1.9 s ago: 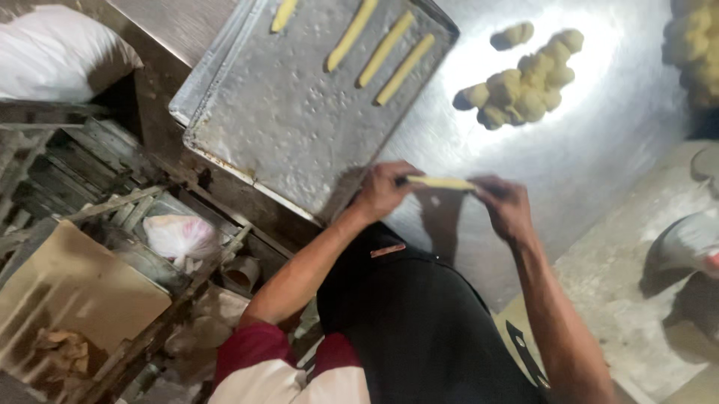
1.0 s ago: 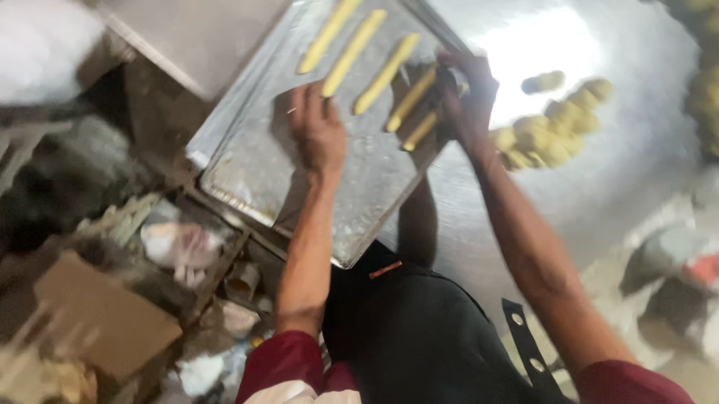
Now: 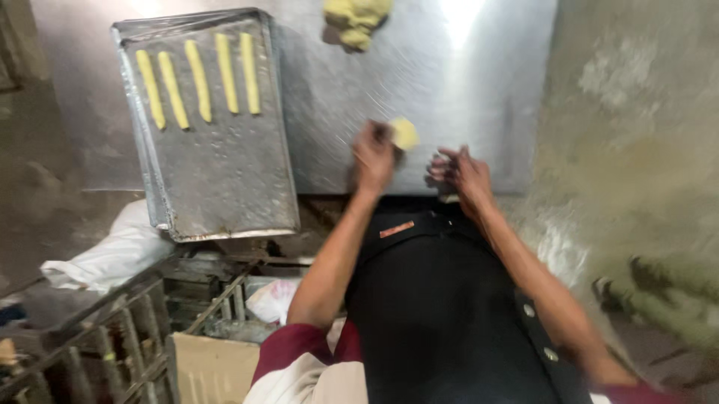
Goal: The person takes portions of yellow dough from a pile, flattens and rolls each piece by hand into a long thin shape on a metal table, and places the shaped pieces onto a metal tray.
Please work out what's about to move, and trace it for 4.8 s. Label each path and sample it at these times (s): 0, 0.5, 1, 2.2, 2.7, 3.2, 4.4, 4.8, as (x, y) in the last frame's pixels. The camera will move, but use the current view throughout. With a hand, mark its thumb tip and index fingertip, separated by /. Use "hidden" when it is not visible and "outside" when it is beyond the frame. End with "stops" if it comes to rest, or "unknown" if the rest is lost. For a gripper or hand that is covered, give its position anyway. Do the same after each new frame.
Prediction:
yellow dough stick: (249, 73) (249, 73) (249, 73) (249, 73) (249, 73) (249, 73) (249, 73) (234, 62)
yellow dough piece: (402, 134) (447, 173) (467, 173) (458, 180) (454, 176) (453, 172) (449, 173) (446, 169)
yellow dough stick: (199, 81) (199, 81) (199, 81) (199, 81) (199, 81) (181, 74) (190, 86) (190, 86)
yellow dough stick: (227, 73) (227, 73) (227, 73) (227, 73) (210, 64) (216, 73) stops
left hand: (386, 126)/(384, 128) (448, 171)/(440, 165) (413, 146)/(410, 140) (169, 57)/(160, 60) (209, 41)/(198, 40) (185, 56)/(173, 60) (237, 63)/(223, 62) (242, 89)/(227, 85)
right hand: (461, 148)/(443, 155) (462, 147)/(455, 166) (481, 149)/(473, 160) (474, 150)/(469, 165) (467, 147)/(463, 162) (464, 144)/(460, 156) (459, 145)/(456, 159) (461, 137)/(455, 154)

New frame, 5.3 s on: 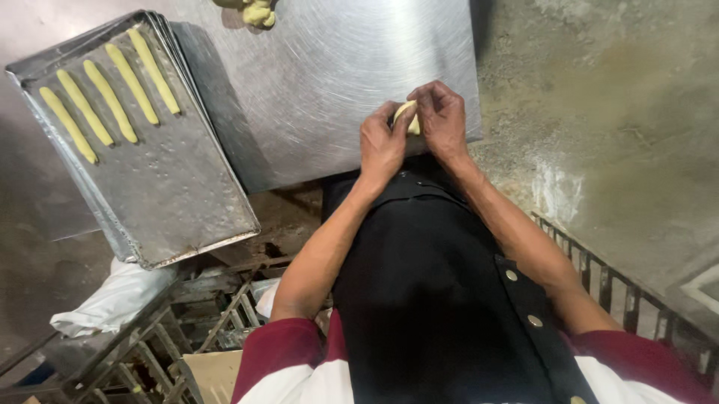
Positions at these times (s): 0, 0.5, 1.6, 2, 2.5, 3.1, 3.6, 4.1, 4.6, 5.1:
yellow dough piece: (408, 117) (408, 120) (396, 96) (377, 87) (376, 99) (361, 94) (370, 93) (387, 97) (386, 105) (365, 83)
left hand: (411, 109)/(406, 113) (414, 118)/(407, 114) (392, 105)/(386, 101) (384, 95)/(375, 93) (444, 57)/(418, 21) (428, 66)/(408, 23) (343, 63)/(332, 43) (395, 72)/(384, 71) (416, 61)/(402, 11) (405, 42)/outside
right hand: (421, 87)/(412, 104) (408, 90)/(416, 105) (427, 71)/(405, 88) (484, 94)/(471, 101) (427, 124)/(430, 118) (383, 138)/(386, 123) (382, 136)/(381, 112) (371, 162)/(362, 134) (374, 165)/(357, 132) (370, 158)/(372, 135)

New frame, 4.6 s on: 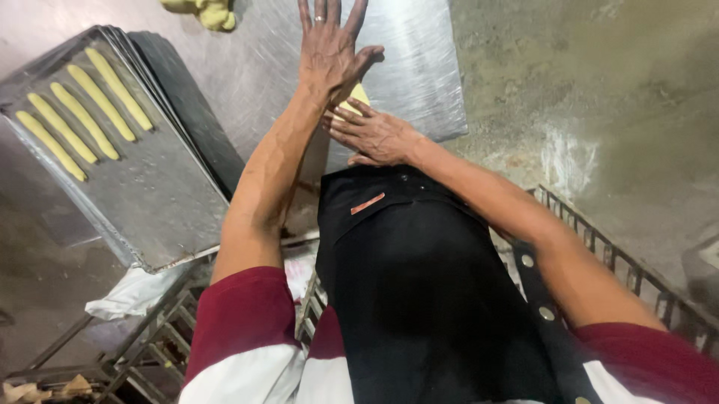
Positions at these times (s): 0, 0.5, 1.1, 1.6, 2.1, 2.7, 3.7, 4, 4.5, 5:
yellow dough piece: (355, 97) (328, 75) (343, 76) (342, 73) (340, 76) (353, 74) (328, 55) (330, 59) (339, 66) (336, 66)
left hand: (382, 45)/outside (363, 26)/outside (353, 121)/(327, 70) (353, 139)/(332, 91) (329, 54)/(325, 41) (342, 56)/(335, 51) (329, 91)/(322, 71) (333, 100)/(321, 83) (326, 65)/(314, 48) (329, 73)/(314, 58)
right hand: (350, 161)/(329, 127) (345, 154)/(347, 128) (354, 133)/(358, 77) (365, 136)/(357, 100) (352, 60)/(341, 40) (356, 54)/(364, 40) (346, 94)/(340, 73) (351, 92)/(345, 76) (345, 63)/(346, 36) (349, 66)/(358, 44)

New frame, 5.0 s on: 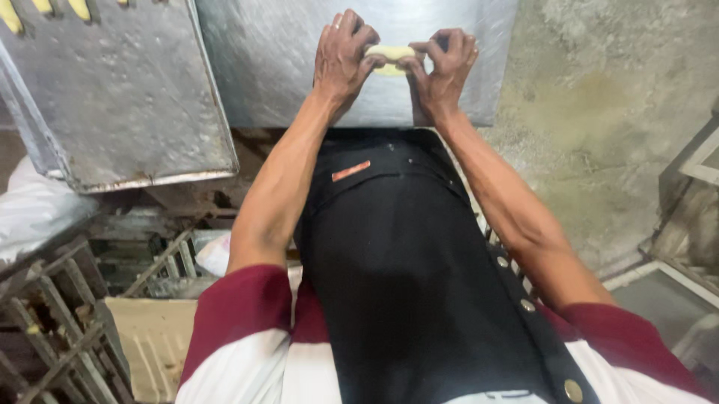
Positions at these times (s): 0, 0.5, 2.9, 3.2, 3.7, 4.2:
yellow dough piece: (390, 58) (392, 66) (419, 65) (424, 56) (421, 100) (438, 49)
left hand: (382, 62)/(375, 43) (388, 77)/(385, 44) (467, 80)/(463, 36) (402, 66)/(403, 27) (403, 128)/(403, 88) (427, 50)/(409, 5)
right hand: (401, 63)/(415, 46) (394, 74)/(407, 49) (492, 51)/(491, 43) (436, 79)/(450, 50) (426, 130)/(440, 102) (443, 72)/(476, 21)

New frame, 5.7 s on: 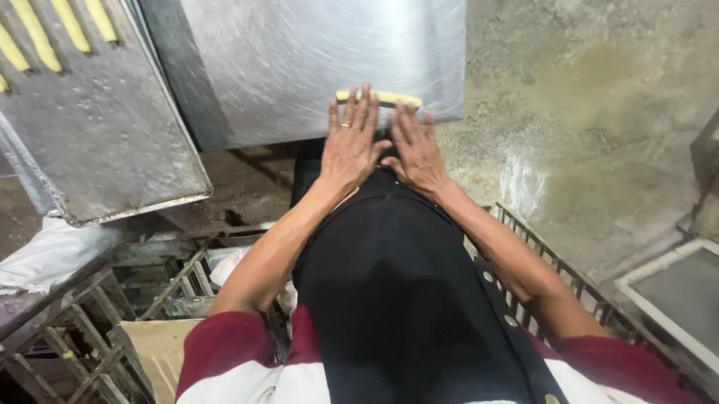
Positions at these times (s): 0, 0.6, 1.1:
yellow dough piece: (380, 98) (385, 31) (383, 88)
left hand: (391, 141)/(373, 95) (381, 21)/(361, 4) (358, 104)/(346, 70)
right hand: (379, 159)/(393, 113) (400, 31)/outside (420, 104)/(427, 72)

